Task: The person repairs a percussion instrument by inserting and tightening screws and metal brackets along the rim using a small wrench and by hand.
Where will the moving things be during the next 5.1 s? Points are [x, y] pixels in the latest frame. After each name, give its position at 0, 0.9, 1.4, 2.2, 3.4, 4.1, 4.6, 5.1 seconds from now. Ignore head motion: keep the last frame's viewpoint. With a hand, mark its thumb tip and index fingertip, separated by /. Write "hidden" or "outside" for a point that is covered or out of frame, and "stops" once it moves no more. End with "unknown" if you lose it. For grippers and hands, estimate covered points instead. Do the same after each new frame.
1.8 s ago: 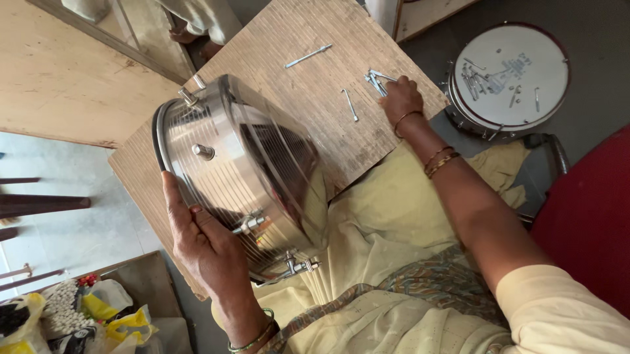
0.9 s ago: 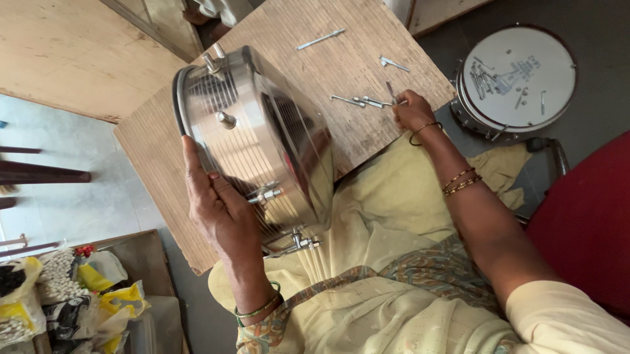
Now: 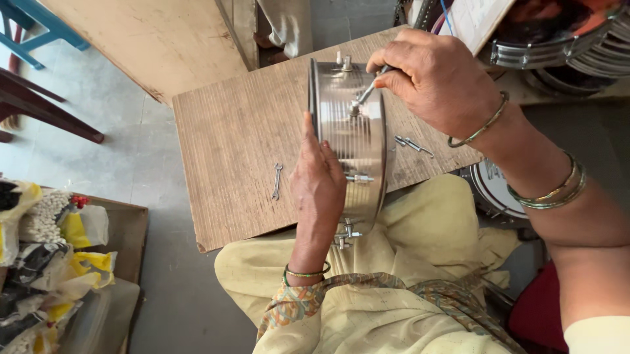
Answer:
steel drum: [349, 143] [348, 147] [347, 145] [351, 143] [350, 141] [360, 144] stops
hooked metal tension rod: [370, 88] [361, 96] [375, 88] [370, 100] [382, 77] [389, 87] [409, 109] [410, 95]
left hand: [325, 144]/[302, 111] [330, 147]/[307, 114] [333, 147]/[308, 112] [337, 148]/[314, 112] [340, 138]/[316, 105] [339, 141]/[324, 104] [333, 143]/[319, 107] [326, 140]/[315, 105]
right hand: [372, 85]/[374, 65] [357, 77]/[344, 76] [382, 68]/[377, 59] [377, 93]/[364, 83] [399, 44]/[386, 45] [388, 70]/[384, 59] [395, 82]/[396, 87] [414, 80]/[423, 75]

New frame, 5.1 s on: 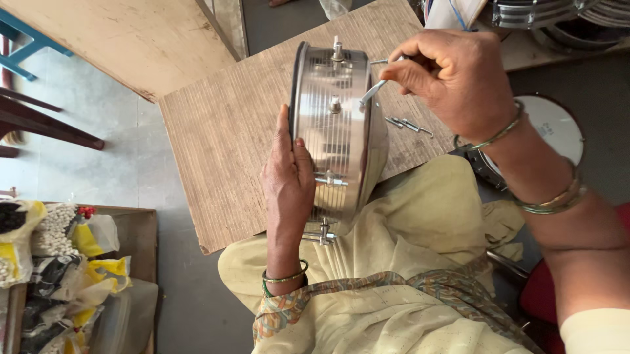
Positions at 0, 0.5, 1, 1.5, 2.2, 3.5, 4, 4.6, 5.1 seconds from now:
steel drum: [337, 140] [337, 140] [336, 140] [345, 138] [353, 136] [335, 138] [328, 143] [316, 151] [310, 154]
hooked metal tension rod: [379, 85] [355, 88] [347, 89] [359, 94] [396, 71] [303, 105] [290, 110] [284, 116] [272, 118]
left hand: [298, 141]/[281, 105] [299, 141]/[281, 106] [303, 143]/[283, 108] [331, 138]/[303, 98] [345, 134]/[321, 96] [305, 109]/[310, 94] [305, 115]/[296, 120] [307, 121]/[298, 129] [300, 119]/[285, 135]
right hand: [379, 69]/[389, 61] [346, 77]/[375, 72] [335, 61]/[356, 70] [334, 50]/[352, 62] [399, 33]/[397, 42] [330, 119]/[324, 98] [312, 135]/[312, 117] [303, 140]/[297, 117] [299, 139]/[292, 127]

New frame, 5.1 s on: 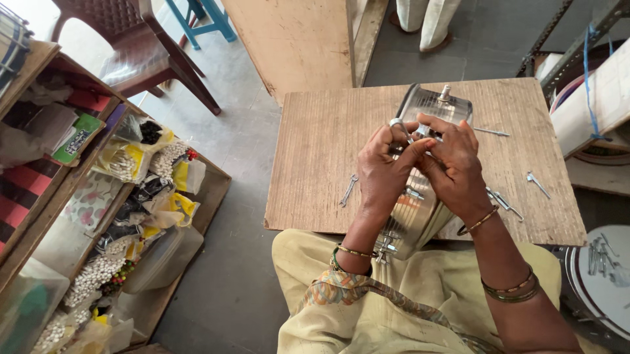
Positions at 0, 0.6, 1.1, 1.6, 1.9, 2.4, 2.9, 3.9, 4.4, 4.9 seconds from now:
steel drum: [421, 172] [424, 172] [427, 174] [431, 181] [428, 180] [429, 183] [431, 184] [437, 176] [444, 171] [448, 178]
hooked metal tension rod: [404, 131] [401, 120] [421, 121] [457, 101] [447, 105] [447, 117] [444, 123] [439, 140] [441, 139] [448, 155]
small metal sleeve nut: hidden [434, 145] hidden hidden hidden hidden hidden hidden [491, 151] [500, 139]
left hand: [429, 140]/[409, 148] [418, 128]/[412, 131] [422, 135]/[420, 124] [429, 141]/[422, 115] [418, 139]/[420, 121] [419, 140]/[421, 121] [422, 142]/[425, 122] [421, 143]/[421, 118] [420, 143]/[420, 113] [441, 155]/[436, 123]
right hand: [416, 157]/[415, 145] [425, 148]/[426, 137] [440, 127]/[433, 119] [457, 97]/[452, 98] [449, 104]/[447, 101] [448, 112]/[444, 109] [444, 124]/[447, 120] [475, 116]/[474, 114] [486, 154]/[497, 142] [503, 142]/[500, 132]

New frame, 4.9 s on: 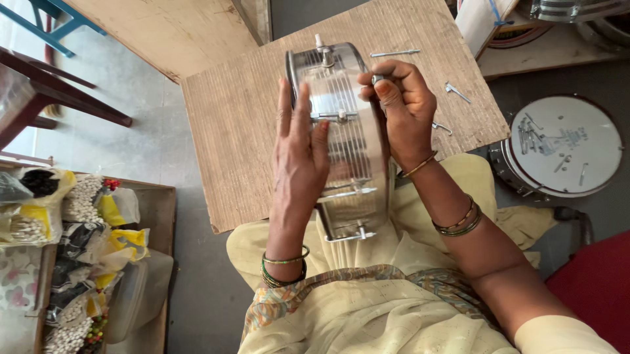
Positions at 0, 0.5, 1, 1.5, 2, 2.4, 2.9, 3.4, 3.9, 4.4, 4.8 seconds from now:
small metal sleeve nut: [377, 80] [365, 112] [358, 113] [356, 111] [360, 109] [356, 114] [350, 112] [355, 118] [354, 117] [355, 118] [361, 118]
left hand: [322, 119]/[304, 85] [324, 125]/[316, 99] [335, 128]/[325, 90] [333, 124]/[329, 87] [326, 116]/[271, 80] [328, 118]/[285, 80] [327, 114]/[280, 75] [327, 119]/[284, 83] [326, 119]/[283, 81] [327, 119]/[283, 82] [330, 122]/[290, 84]
right hand: [380, 82]/[376, 71] [365, 113]/[365, 103] [359, 113]/[359, 104] [358, 102]/[361, 103] [359, 114]/[358, 103] [355, 110]/[360, 104] [348, 112]/[351, 101] [379, 114]/[352, 107] [385, 132]/[359, 105] [389, 128]/[365, 109] [374, 121]/[373, 103]

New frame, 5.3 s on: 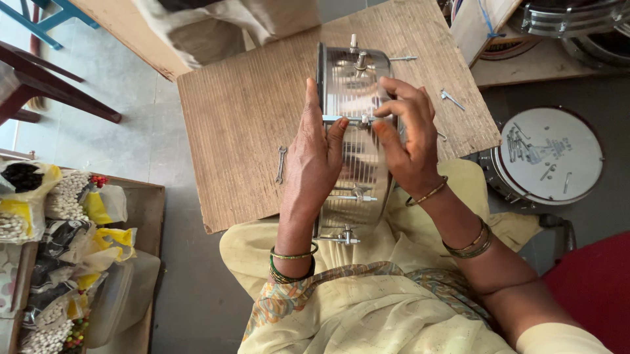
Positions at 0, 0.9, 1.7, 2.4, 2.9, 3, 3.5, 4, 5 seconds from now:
small metal sleeve nut: [375, 120] [375, 119] [372, 120] [368, 121] [373, 121] [374, 122] [368, 121] [364, 122] [361, 125]
left hand: [345, 121]/[304, 79] [345, 121]/[305, 83] [339, 124]/[300, 87] [336, 124]/[298, 87] [344, 122]/[304, 84] [343, 123]/[304, 85] [338, 124]/[299, 89] stops
right hand: [376, 119]/[380, 111] [379, 112]/[377, 113] [399, 119]/[372, 110] [396, 130]/[374, 111] [375, 119]/[377, 107] [371, 124]/[376, 111] [365, 115]/[370, 114] [360, 125]/[368, 111] [357, 125]/[362, 120]

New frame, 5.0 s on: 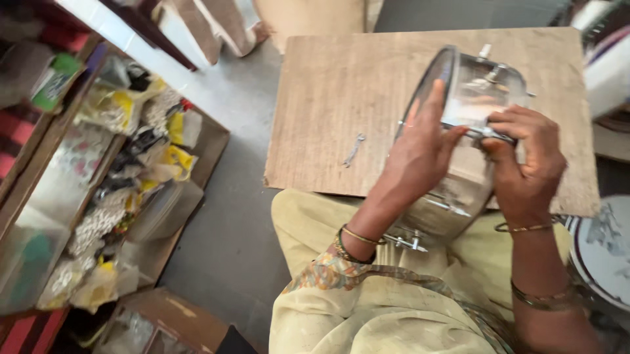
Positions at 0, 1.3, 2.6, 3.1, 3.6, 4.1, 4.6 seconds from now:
steel drum: [461, 148] [422, 171] [444, 142] [462, 145] [458, 139] [443, 140] [446, 145]
hooked metal tension rod: [467, 131] [414, 176] stops
small metal sleeve nut: [498, 136] [448, 177] stops
hooked metal tension rod: hidden [502, 150] [502, 150] [498, 152] [496, 176] [555, 168] [477, 146]
left hand: [466, 129]/[436, 80] [394, 166]/[384, 125] [391, 159]/[378, 127] [410, 158]/[403, 123] [417, 139]/[413, 104] [415, 133]/[403, 98] [429, 132]/[417, 92]
right hand: [485, 136]/[494, 132] [464, 141]/[440, 139] [504, 155]/[501, 150] [510, 165]/[512, 162] [516, 170]/[516, 167] [596, 167]/[602, 155] [488, 143]/[494, 117]

